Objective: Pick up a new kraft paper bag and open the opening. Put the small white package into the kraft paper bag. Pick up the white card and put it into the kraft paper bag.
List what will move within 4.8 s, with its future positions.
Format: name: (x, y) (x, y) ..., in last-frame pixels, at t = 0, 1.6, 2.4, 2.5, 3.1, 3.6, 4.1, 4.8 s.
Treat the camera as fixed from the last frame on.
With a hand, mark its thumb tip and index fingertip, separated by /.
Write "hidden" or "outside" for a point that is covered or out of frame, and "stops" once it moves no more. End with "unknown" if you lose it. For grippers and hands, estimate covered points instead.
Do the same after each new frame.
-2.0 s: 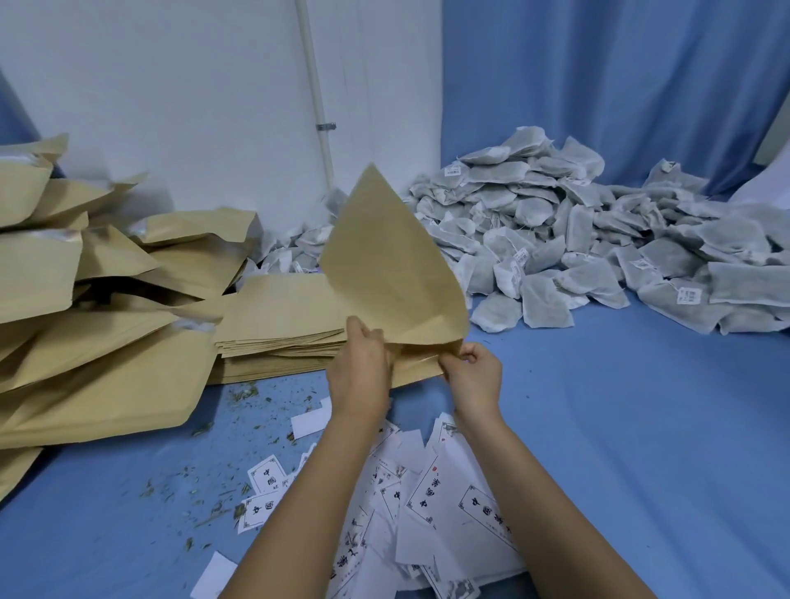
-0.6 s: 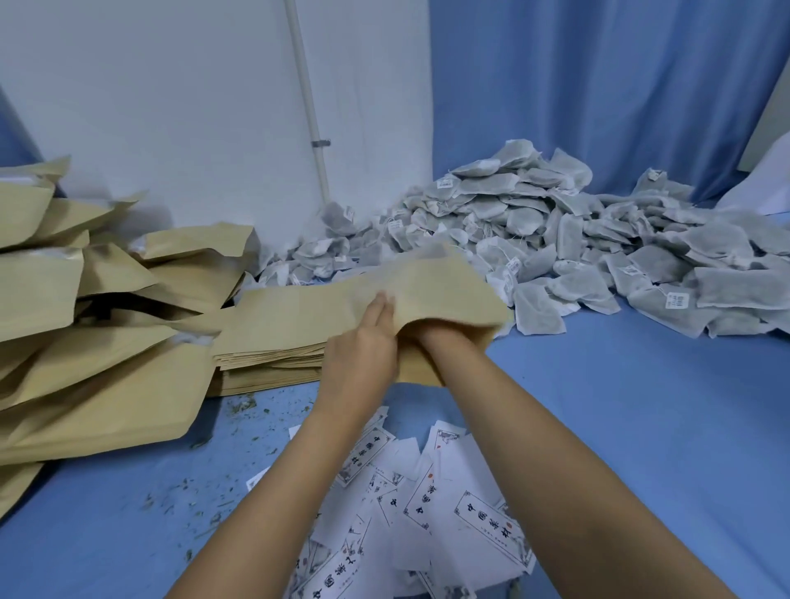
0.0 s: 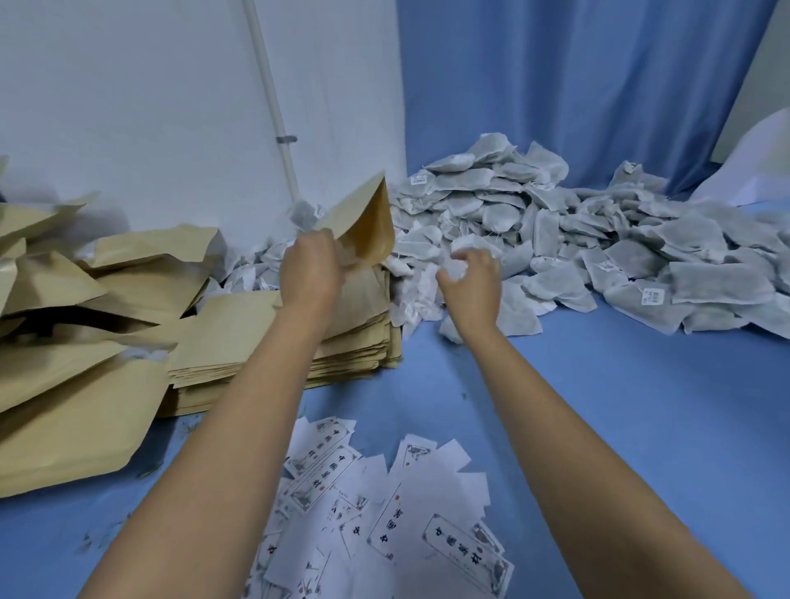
kraft paper bag with window: (352, 241) (343, 256) (279, 273) (272, 284) (261, 311) (302, 317) (276, 309) (267, 336)
bunch of white sachets: (494, 309) (471, 272) (368, 293) (351, 297) (337, 315) hidden hidden hidden
left hand: (311, 260)/(324, 249) (323, 270)/(331, 259) (329, 284)/(334, 289) (335, 284)/(337, 292) (307, 300)/(313, 297) (336, 317)/(349, 300) (266, 280)/(273, 291) (290, 299)/(299, 309)
right hand: (436, 267)/(448, 257) (463, 285)/(471, 268) unknown

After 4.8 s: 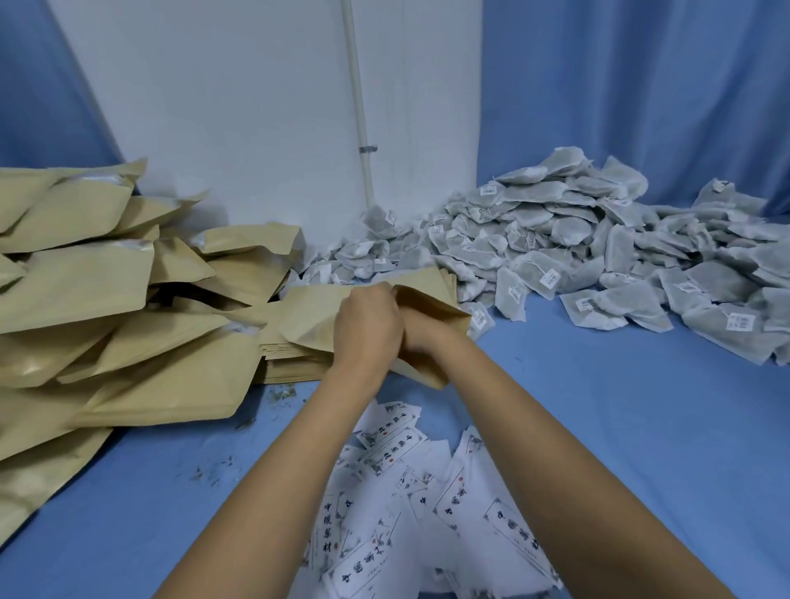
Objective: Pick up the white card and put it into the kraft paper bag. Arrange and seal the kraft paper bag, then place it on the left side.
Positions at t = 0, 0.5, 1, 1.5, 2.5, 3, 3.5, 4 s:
kraft paper bag with window: (358, 319) (347, 323) (352, 325) (357, 315) (359, 310) (352, 324) (363, 340) (363, 336)
white printed card: (346, 421) (346, 425) (369, 420) hidden hidden hidden hidden hidden
left hand: (381, 288)/(385, 298) (312, 279)/(320, 291) (322, 277)/(324, 291) (341, 296)/(348, 313) (318, 289)/(331, 295) (349, 361)/(381, 321) (345, 375)/(341, 381) (354, 394)/(341, 374)
right hand: (374, 338)/(371, 340) (357, 428)/(344, 404) (354, 404)/(352, 404) (357, 330)/(360, 330) (350, 344)/(347, 339) (406, 311)/(381, 316) (417, 353)/(413, 340) (440, 361)/(438, 363)

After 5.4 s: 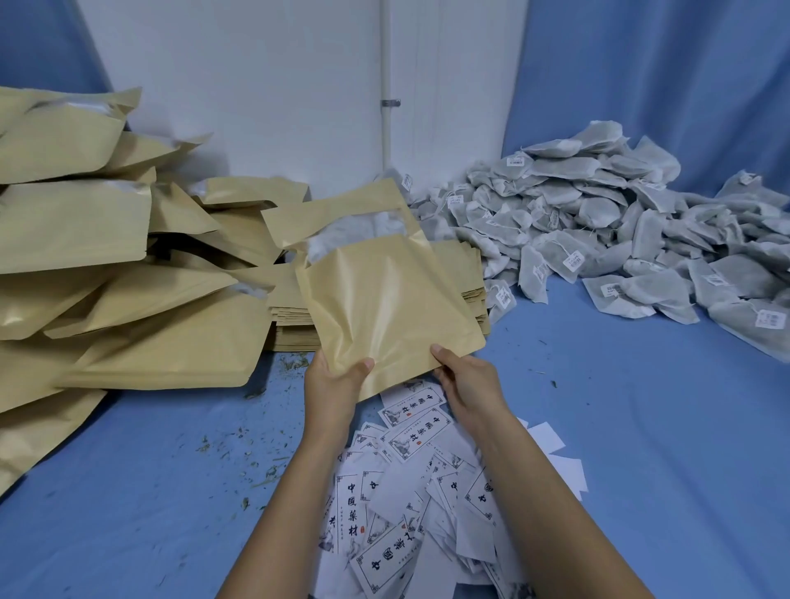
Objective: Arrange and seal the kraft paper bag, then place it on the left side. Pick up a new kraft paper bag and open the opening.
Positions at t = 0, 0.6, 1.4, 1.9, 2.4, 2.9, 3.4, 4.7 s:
kraft paper bag with window: (374, 290) (376, 279) (386, 270) (392, 279) (390, 285) (371, 279) (211, 238) (21, 149)
kraft paper bag with window: (451, 266) (451, 266) (451, 266) (451, 266) (451, 266) (451, 266) (451, 266) (379, 276)
left hand: (370, 358)/(353, 338) (381, 357)/(365, 340) (361, 342)/(371, 327) (356, 344)/(360, 327) (342, 345)/(348, 327) (311, 328)/(320, 310) (92, 309)/(86, 280) (288, 293)/(297, 288)
right hand: (432, 347)/(440, 356) (405, 356)/(415, 370) (374, 369)/(384, 382) (416, 346)/(416, 355) (440, 333)/(439, 340) (440, 330)/(437, 331) (271, 302)/(269, 289) (323, 304)/(324, 283)

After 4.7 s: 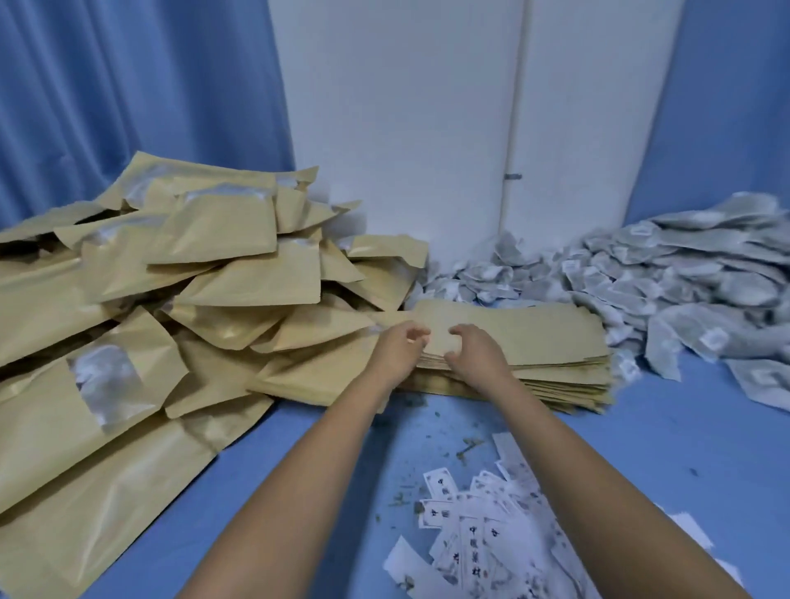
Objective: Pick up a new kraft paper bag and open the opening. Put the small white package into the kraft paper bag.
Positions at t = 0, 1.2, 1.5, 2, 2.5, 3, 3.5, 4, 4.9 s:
kraft paper bag with window: (509, 333) (496, 382) (501, 374) (529, 358) (570, 352) (575, 337) (613, 357) (636, 293) (619, 319)
bunch of white sachets: outside outside outside outside outside outside outside outside (777, 370)
left hand: (423, 339)/(429, 336) (583, 396)/(569, 388) (585, 399)/(582, 387) (572, 420)/(579, 428) (557, 383)/(565, 383) (567, 389)/(570, 400) (605, 377)/(616, 367) (621, 276)/(622, 276) (618, 317)/(642, 320)
right hand: (450, 352)/(450, 333) (588, 392)/(574, 385) (583, 393)/(570, 385) (582, 407)/(582, 407) (584, 412)/(590, 419) (629, 409)/(628, 393) (589, 374)/(588, 356) (727, 316)/(746, 307) (773, 385)/(777, 383)

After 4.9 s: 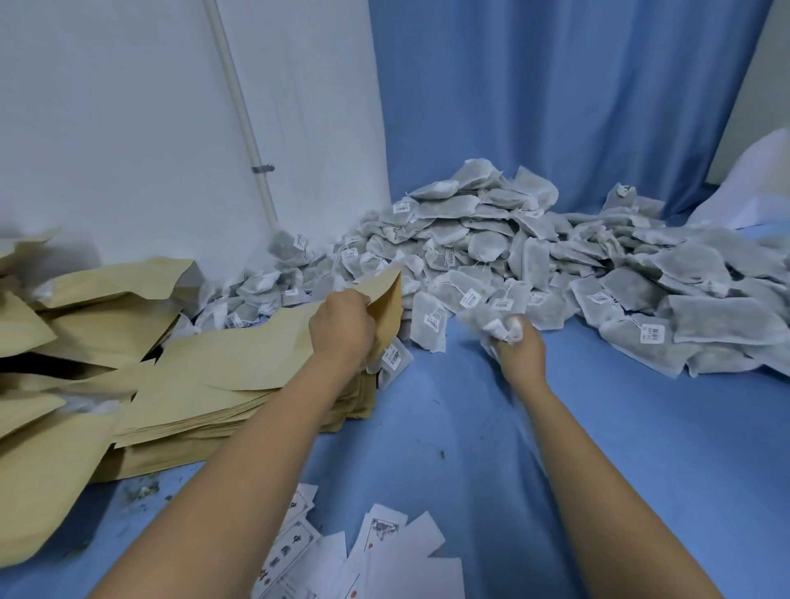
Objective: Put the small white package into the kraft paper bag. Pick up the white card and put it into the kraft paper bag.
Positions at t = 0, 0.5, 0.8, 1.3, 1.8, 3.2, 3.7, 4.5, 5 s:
kraft paper bag with window: (333, 324) (272, 361) (254, 356) (284, 365) (266, 342) (224, 395) (163, 407) (208, 430) (207, 409)
bunch of white sachets: (500, 324) (387, 333) (344, 333) hidden hidden hidden hidden hidden hidden
white printed card: hidden hidden hidden (282, 514) (282, 514) (282, 514) (265, 525) (253, 456) (246, 415)
left hand: (348, 315)/(375, 312) (322, 319)/(327, 341) (311, 317)/(326, 340) (343, 328)/(365, 320) (270, 299)/(288, 296) (276, 342)/(302, 337) (161, 351)/(192, 348) (242, 374)/(270, 366) (204, 351)/(227, 341)
right hand: (498, 339)/(501, 336) (380, 337)/(384, 321) (349, 349)/(344, 339) (325, 343)/(323, 334) (382, 385)/(387, 350) (305, 378)/(299, 376) (201, 586)/(226, 540) (231, 427)/(238, 414) (258, 405)/(283, 399)

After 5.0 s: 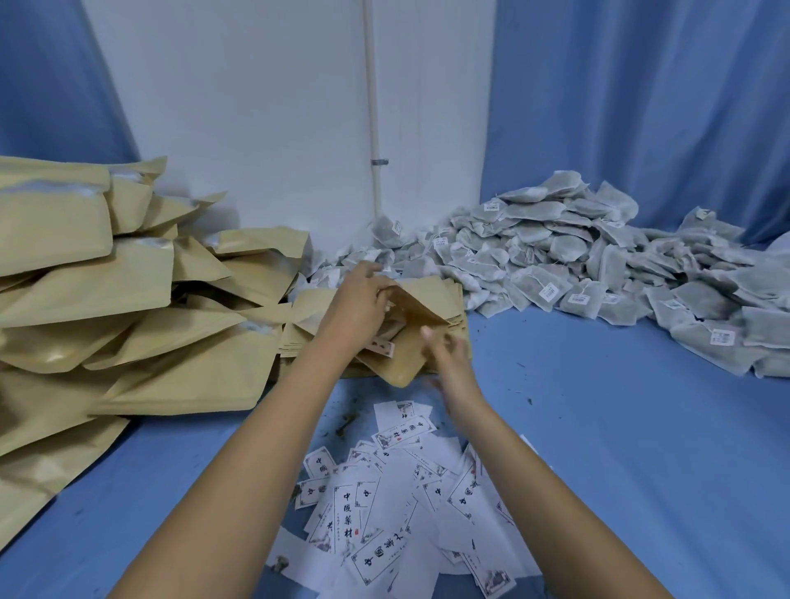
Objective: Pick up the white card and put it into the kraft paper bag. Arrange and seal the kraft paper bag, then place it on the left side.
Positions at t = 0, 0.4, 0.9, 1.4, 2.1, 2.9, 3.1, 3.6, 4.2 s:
kraft paper bag with window: (377, 327) (387, 327) (371, 345) (375, 352) stops
left hand: (383, 285)/(392, 282) (386, 361)/(375, 322) (361, 403)/(356, 394) (367, 404)/(360, 394) (371, 403)/(363, 394) (368, 399)/(363, 393) (364, 396)/(362, 392) (356, 390)/(366, 387) (362, 387)/(379, 389)
right hand: (421, 326)/(424, 331) (428, 338)/(420, 329) (453, 368)/(456, 380) (439, 371)/(441, 377) (433, 374)/(439, 383) (410, 386)/(417, 397) (405, 387)/(413, 397) (384, 400)/(391, 406) (359, 418)/(378, 431)

